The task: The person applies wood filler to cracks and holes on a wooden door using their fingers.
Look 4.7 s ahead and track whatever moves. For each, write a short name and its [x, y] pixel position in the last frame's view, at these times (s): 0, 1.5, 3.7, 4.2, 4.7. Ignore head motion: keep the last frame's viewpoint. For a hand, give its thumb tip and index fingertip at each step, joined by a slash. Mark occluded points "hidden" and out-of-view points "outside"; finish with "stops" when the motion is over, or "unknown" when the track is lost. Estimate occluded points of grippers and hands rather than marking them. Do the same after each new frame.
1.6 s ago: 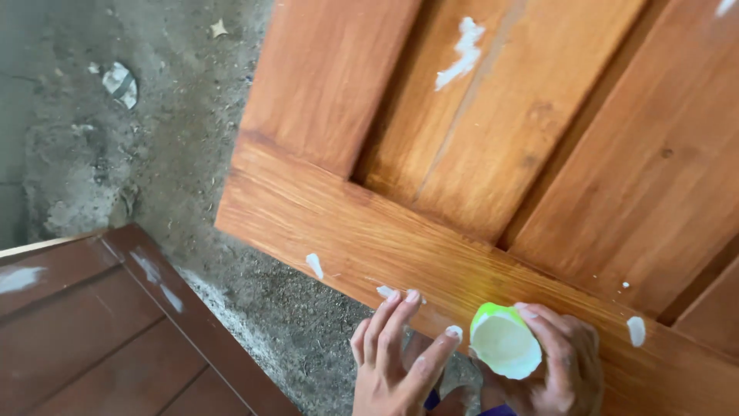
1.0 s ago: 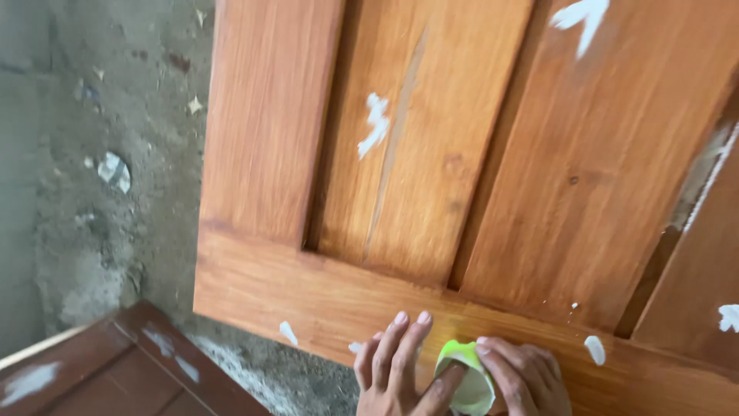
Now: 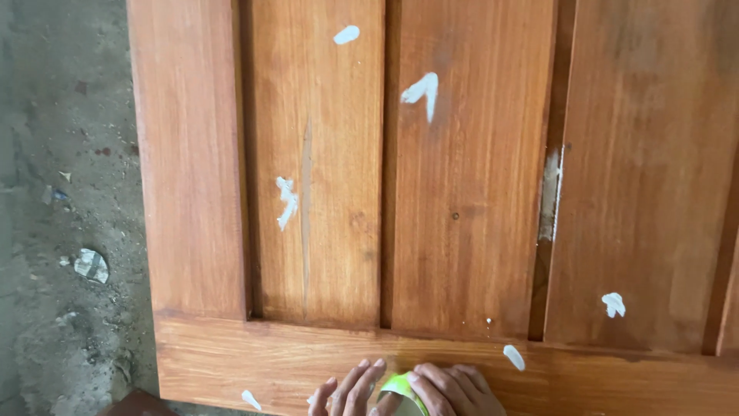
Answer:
small neon green cup of wood filler: [401, 396] outside hidden hidden outside
left hand: [390, 394]/[390, 390] outside unknown
right hand: [417, 395]/[419, 375] outside unknown

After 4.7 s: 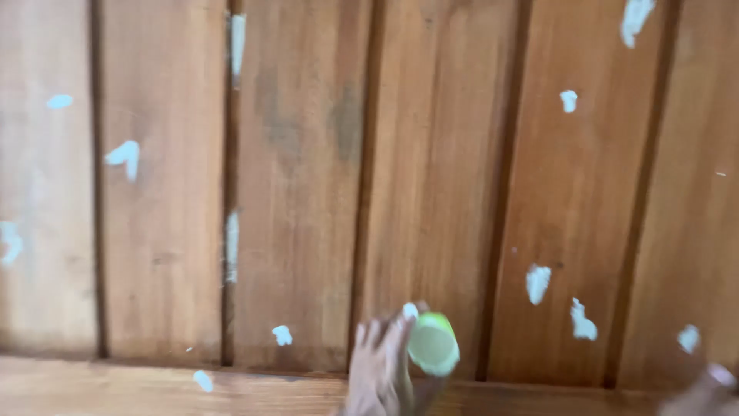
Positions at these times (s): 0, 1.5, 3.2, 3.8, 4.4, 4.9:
small neon green cup of wood filler: [433, 343] [405, 239] stops
left hand: [442, 371]/[406, 313] [273, 194]/[283, 165] [321, 164]/[335, 137] [329, 120]/[333, 102] [333, 110]/[336, 91] [336, 200]/[347, 160]

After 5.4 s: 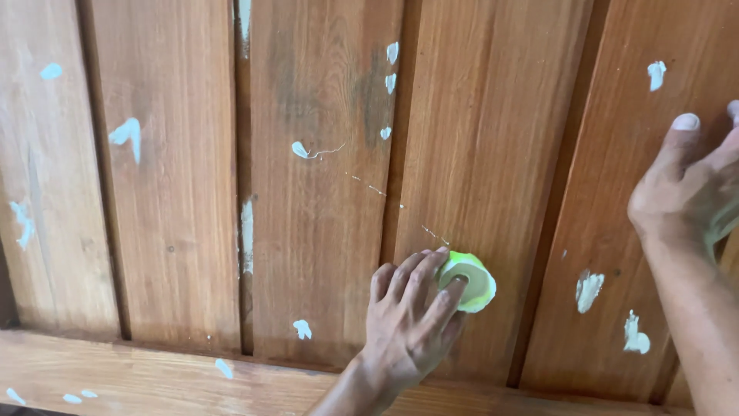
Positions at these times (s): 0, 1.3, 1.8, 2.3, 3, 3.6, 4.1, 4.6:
small neon green cup of wood filler: [466, 282] hidden [293, 367] outside outside outside [659, 382] [709, 315]
right hand: [684, 126]/outside outside/[391, 367] outside outside outside outside outside outside

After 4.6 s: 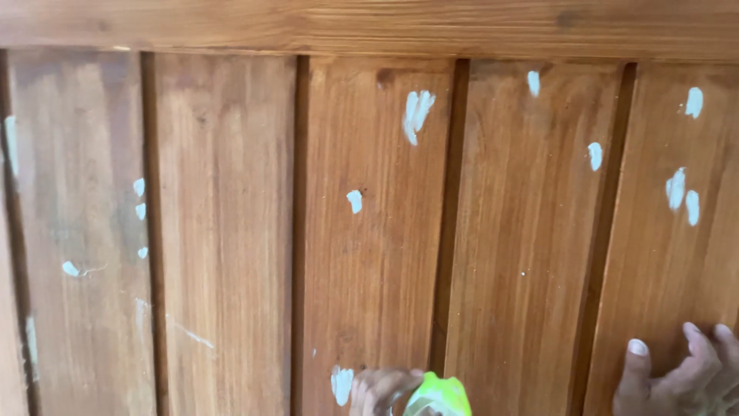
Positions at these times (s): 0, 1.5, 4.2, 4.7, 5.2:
small neon green cup of wood filler: [436, 398] [538, 305] hidden [520, 326] [517, 300]
left hand: outside/[421, 414] [516, 332]/[531, 295] unknown
right hand: [639, 344]/[688, 347] [633, 357]/[690, 345] outside outside outside

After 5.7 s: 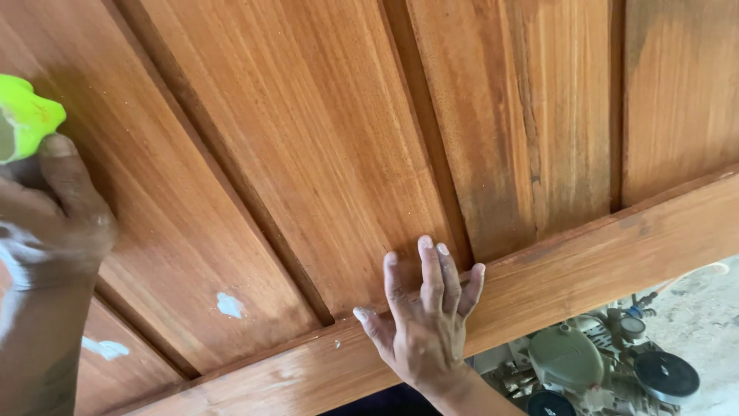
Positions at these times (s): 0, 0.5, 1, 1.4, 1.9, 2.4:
small neon green cup of wood filler: [23, 118] [140, 175] [315, 271] stops
left hand: [61, 164]/[56, 149] [157, 202]/[68, 164] [445, 335]/[442, 286] [435, 322]/[431, 269] [437, 325]/[431, 293] [429, 313]/[433, 287]
right hand: [359, 313]/[393, 255] [597, 243]/[642, 233] [621, 225]/[654, 215] [605, 231]/[642, 206] [600, 239]/[630, 211] [597, 236]/[634, 213]

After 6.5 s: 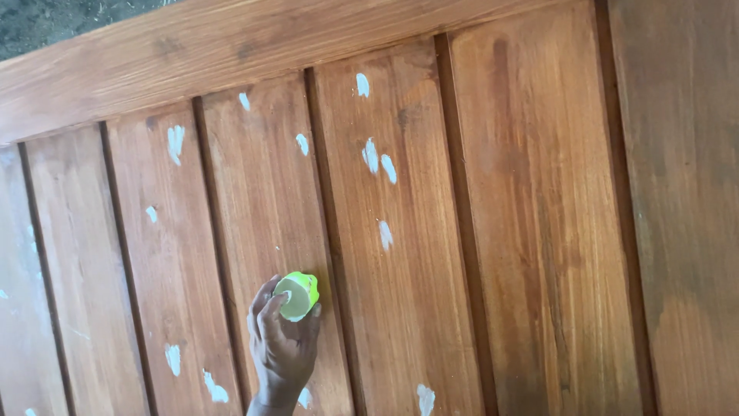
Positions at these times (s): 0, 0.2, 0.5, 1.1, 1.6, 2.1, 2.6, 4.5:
small neon green cup of wood filler: [297, 296] [299, 299] [286, 304] [292, 329] [302, 326] [296, 323] [308, 332] [482, 357]
left hand: [317, 305]/[284, 291] [322, 309]/[288, 297] [305, 324]/[274, 307] [306, 347]/[273, 326] [319, 339]/[295, 318] [316, 337]/[287, 315] [328, 343]/[294, 321] [456, 385]/[464, 354]

